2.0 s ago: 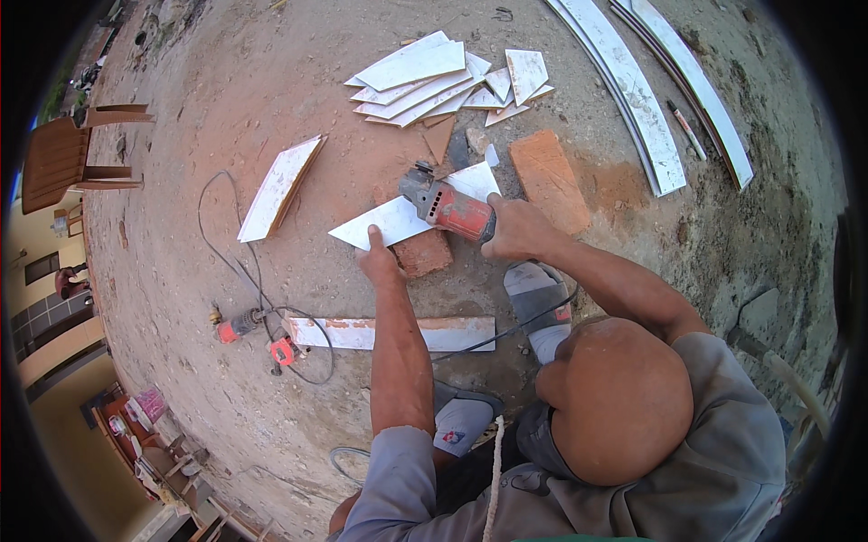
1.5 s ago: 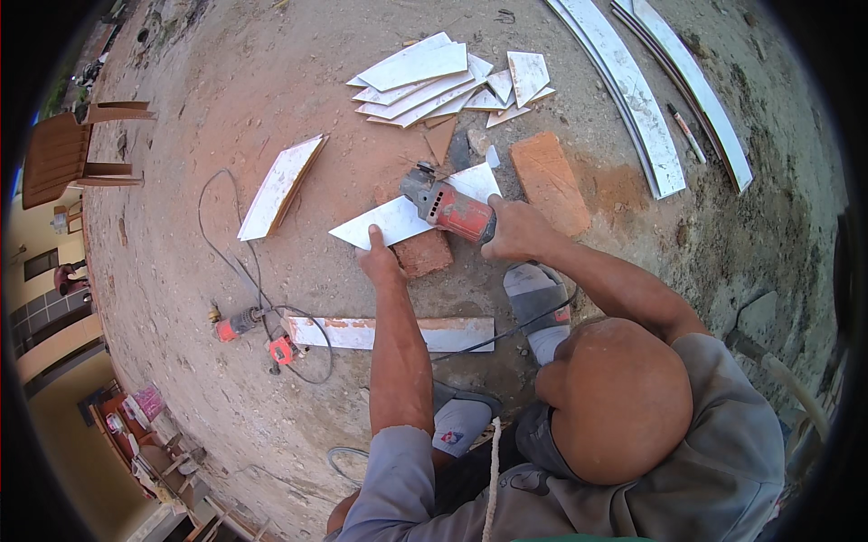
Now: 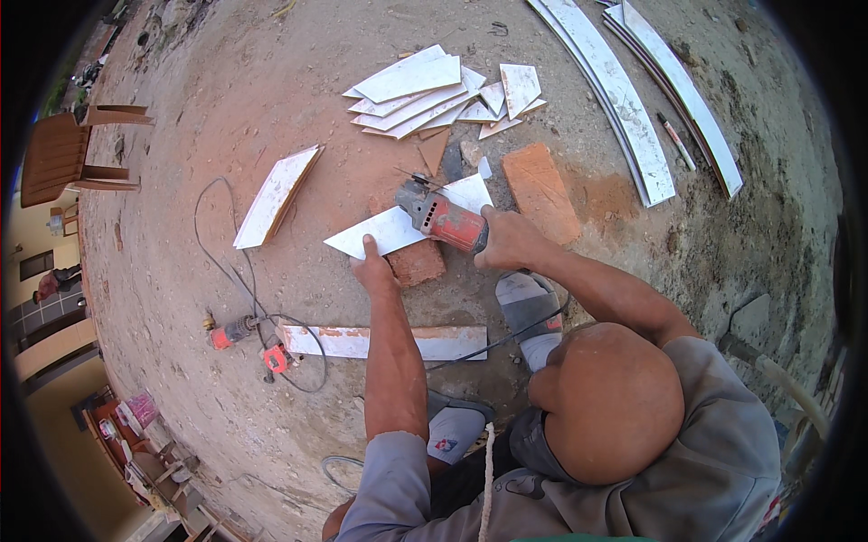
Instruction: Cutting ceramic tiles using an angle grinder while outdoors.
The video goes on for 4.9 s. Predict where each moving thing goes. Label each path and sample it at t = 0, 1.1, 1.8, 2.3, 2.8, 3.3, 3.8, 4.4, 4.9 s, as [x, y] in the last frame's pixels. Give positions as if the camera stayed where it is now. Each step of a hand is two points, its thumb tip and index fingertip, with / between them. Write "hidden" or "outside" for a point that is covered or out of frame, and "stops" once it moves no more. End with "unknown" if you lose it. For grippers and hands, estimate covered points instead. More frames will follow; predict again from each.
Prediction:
red angle grinder: [441, 218] [443, 217] [446, 219] [453, 224] [457, 223] [453, 220] [457, 224] stops
right hand: [485, 259]/[492, 224] [486, 261]/[494, 224] [491, 262]/[498, 225] [499, 265]/[503, 226] [502, 269]/[503, 226] [500, 265]/[502, 226] [503, 268]/[504, 225] [508, 272]/[512, 232] [506, 270]/[511, 230]

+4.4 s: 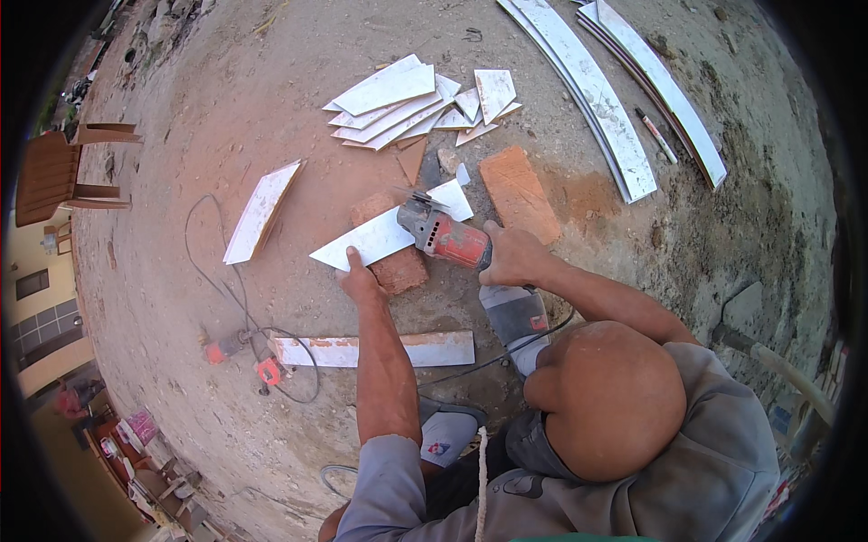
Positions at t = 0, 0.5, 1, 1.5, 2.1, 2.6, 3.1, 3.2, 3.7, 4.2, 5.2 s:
red angle grinder: [443, 233] [442, 232] [447, 235] [447, 234] [447, 234] [457, 237] [455, 237] [457, 237] [451, 234] [462, 240] [468, 242]
right hand: [490, 276]/[493, 236] [488, 274]/[491, 234] [494, 278]/[499, 237] [493, 277]/[497, 236] [495, 275]/[498, 237] [506, 279]/[509, 244] [503, 276]/[507, 242] [506, 278]/[510, 243] [498, 276]/[500, 238] [511, 281]/[514, 246] [516, 284]/[518, 248]

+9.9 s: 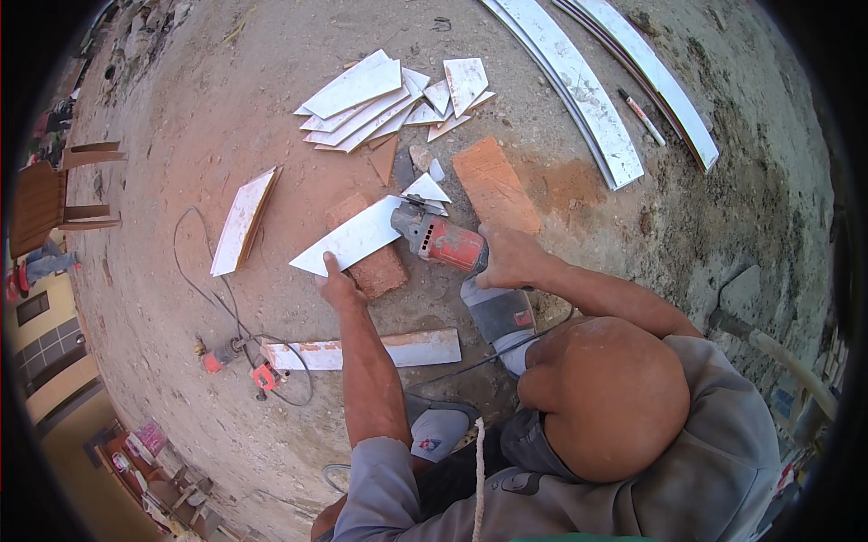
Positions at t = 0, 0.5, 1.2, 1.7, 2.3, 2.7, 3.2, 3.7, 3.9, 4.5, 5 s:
red angle grinder: [438, 237] [442, 239] [481, 179] [490, 164] [492, 165] [495, 162] [493, 164] [494, 159] [492, 159] [494, 161] [519, 142]
white angled tile piece: [366, 232] [367, 230] [366, 233] [349, 242] [315, 251] [253, 227] [238, 222] stops
long stained white tile strip: [361, 351] [361, 351] [361, 351] [361, 351] [361, 351] [361, 351] [361, 351] [361, 351] [361, 351] [361, 352] [358, 274]
left hand: [325, 254]/[325, 252] [326, 253]/[325, 252] [325, 256]/[328, 252] [306, 268]/[313, 259] [276, 285]/[282, 271] [234, 271]/[242, 260] [222, 264]/[233, 259] [283, 303]/[282, 321] [341, 324]/[319, 355] [339, 338]/[310, 368] [300, 299]/[311, 301]
right hand: [485, 280]/[488, 239] [488, 283]/[492, 243] [500, 238]/[510, 196] [501, 217]/[511, 179] [503, 217]/[515, 181] [505, 218]/[513, 181] [504, 219]/[513, 182] [507, 215]/[511, 184] [505, 213]/[508, 184] [503, 215]/[509, 187] [517, 199]/[525, 170]

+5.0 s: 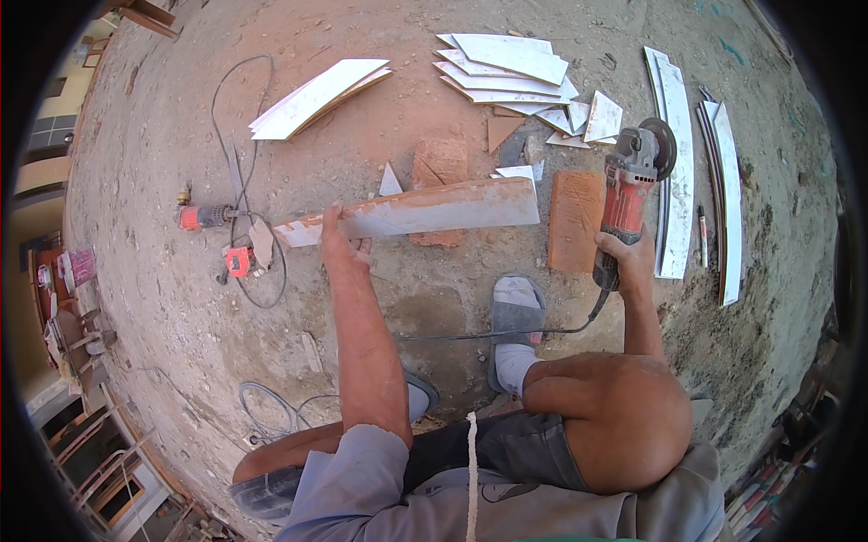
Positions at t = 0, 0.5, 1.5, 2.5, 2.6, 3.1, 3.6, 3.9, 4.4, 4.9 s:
red angle grinder: [627, 196] [642, 198] [573, 189] [503, 188] stops
long stained white tile strip: [410, 213] [455, 187] [485, 187] [520, 181] stops
left hand: [337, 203]/[338, 211] [435, 159]/[370, 188] [450, 204]/[437, 149] [445, 206]/[432, 146] [444, 206]/[433, 146] [451, 202]/[450, 147] stops
right hand: [601, 238]/[613, 220] [612, 236]/[629, 216] [562, 244]/[585, 217] [522, 246]/[542, 217] stops

